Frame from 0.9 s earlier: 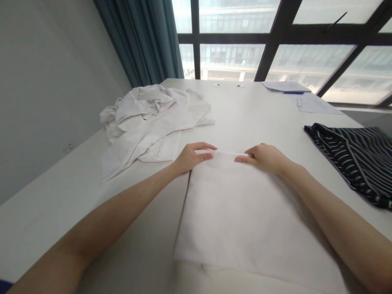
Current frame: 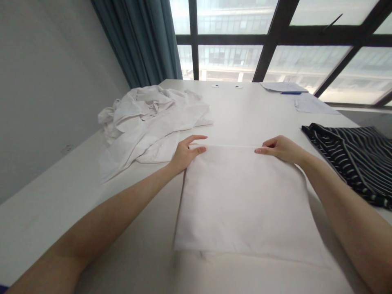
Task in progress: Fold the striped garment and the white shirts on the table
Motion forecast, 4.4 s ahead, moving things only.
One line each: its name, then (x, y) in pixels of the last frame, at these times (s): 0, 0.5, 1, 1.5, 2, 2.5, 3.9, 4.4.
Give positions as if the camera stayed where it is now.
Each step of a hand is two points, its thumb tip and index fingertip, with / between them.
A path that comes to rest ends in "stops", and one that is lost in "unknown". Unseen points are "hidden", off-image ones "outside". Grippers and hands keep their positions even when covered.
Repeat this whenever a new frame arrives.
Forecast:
folded white shirt: (246, 199) (241, 197) (242, 193) (248, 190) (248, 194) (249, 197) (245, 189) (255, 204)
left hand: (208, 148)/(206, 139) (200, 138)/(202, 138) (197, 133)/(202, 134) (199, 138)/(203, 146) (197, 138)/(203, 144) (199, 139)/(207, 144) (205, 148)/(210, 146) (210, 162)/(215, 149)
right hand: (255, 151)/(270, 158) (262, 149)/(273, 158) (265, 145)/(272, 151) (276, 142)/(277, 148) (275, 145)/(279, 151) (277, 149)/(277, 154) (246, 140)/(259, 149) (248, 151)/(251, 161)

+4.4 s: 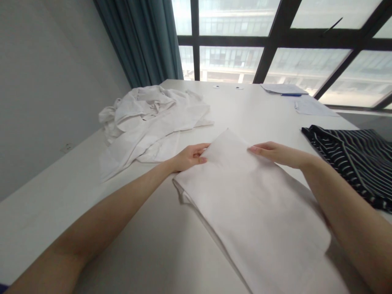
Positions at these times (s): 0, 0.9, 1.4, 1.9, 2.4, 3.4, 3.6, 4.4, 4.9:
folded white shirt: (254, 204) (245, 180) (240, 185) (239, 190) (239, 190) (238, 188) (239, 188) (239, 196) (244, 183)
left hand: (210, 162)/(215, 149) (203, 145)/(202, 136) (199, 144)/(194, 127) (205, 155)/(214, 151) (214, 165)/(222, 159) (202, 152)/(206, 141) (200, 150)/(202, 138) (196, 142)/(193, 130) (208, 148)/(199, 132)
right hand: (248, 152)/(251, 161) (259, 136)/(257, 140) (258, 139)/(261, 144) (245, 151)/(241, 144) (237, 156)/(238, 144) (262, 138)/(256, 141) (258, 138)/(254, 140) (254, 138)/(254, 140) (264, 133)/(264, 135)

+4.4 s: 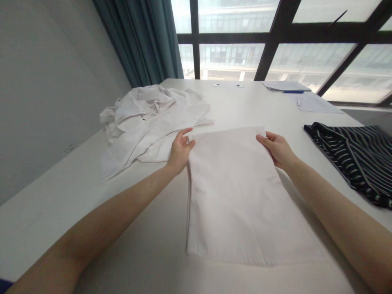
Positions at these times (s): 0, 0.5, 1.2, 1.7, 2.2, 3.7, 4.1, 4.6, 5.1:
folded white shirt: (240, 196) (246, 183) (245, 180) (249, 174) (246, 175) (241, 184) (241, 184) (241, 182) (242, 174)
left hand: (196, 142)/(193, 129) (208, 147)/(199, 131) (205, 152)/(206, 145) (203, 153)/(201, 158) (207, 154)/(204, 158) (217, 167)/(222, 161) (213, 162)/(219, 152) (211, 160)/(216, 150) (207, 148)/(197, 129)
right hand: (255, 136)/(255, 139) (265, 131)/(265, 134) (258, 140)/(268, 137) (267, 138)/(275, 135) (263, 138)/(271, 135) (248, 149)/(247, 140) (246, 151)/(241, 142) (263, 140)/(266, 134) (263, 137)/(264, 129)

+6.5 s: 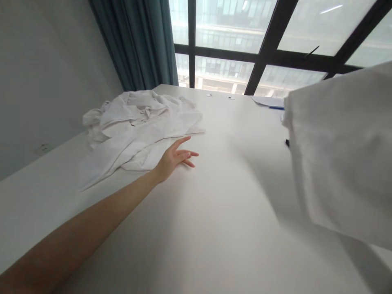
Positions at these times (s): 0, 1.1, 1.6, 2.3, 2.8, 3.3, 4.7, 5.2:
white button-up shirt: (146, 131) (146, 131) (146, 131) (146, 131) (148, 123) (164, 126) (181, 132) (208, 172)
left hand: (192, 153)/(190, 137) (196, 156)/(196, 146) (197, 157)/(198, 148) (188, 157)/(197, 153) (147, 127)/(147, 128) (189, 151)/(186, 153) (125, 105)/(119, 115) (179, 147)/(181, 152)

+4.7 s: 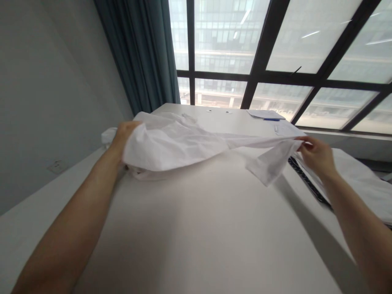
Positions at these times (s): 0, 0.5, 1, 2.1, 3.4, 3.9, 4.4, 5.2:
white button-up shirt: (187, 145) (211, 182) (207, 180) (224, 186) (224, 202) (224, 202) (223, 194) (225, 189)
left hand: (143, 126)/(138, 134) (186, 158)/(187, 162) (165, 152)/(167, 146) (195, 241)/(192, 230) (180, 209)/(189, 202) (196, 127)/(199, 125) (207, 139)/(205, 135) (207, 141)/(206, 137)
right hand: (297, 145)/(293, 141) (311, 154)/(311, 145) (246, 195)/(240, 181) (255, 239)/(253, 242) (276, 220)/(262, 203) (260, 137)/(256, 138) (230, 141)/(232, 141) (228, 142)/(227, 139)

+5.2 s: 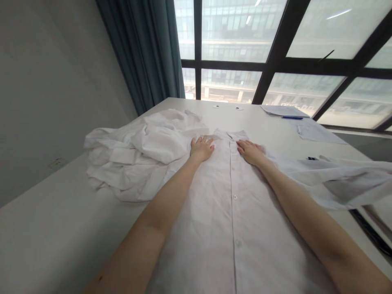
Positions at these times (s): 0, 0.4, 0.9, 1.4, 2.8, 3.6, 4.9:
right hand: (239, 147)/(237, 143) (270, 148)/(273, 151) (282, 142)/(283, 143) (249, 148)/(251, 143) (248, 148)/(244, 145) (242, 149)/(240, 145) (254, 148)/(256, 142)

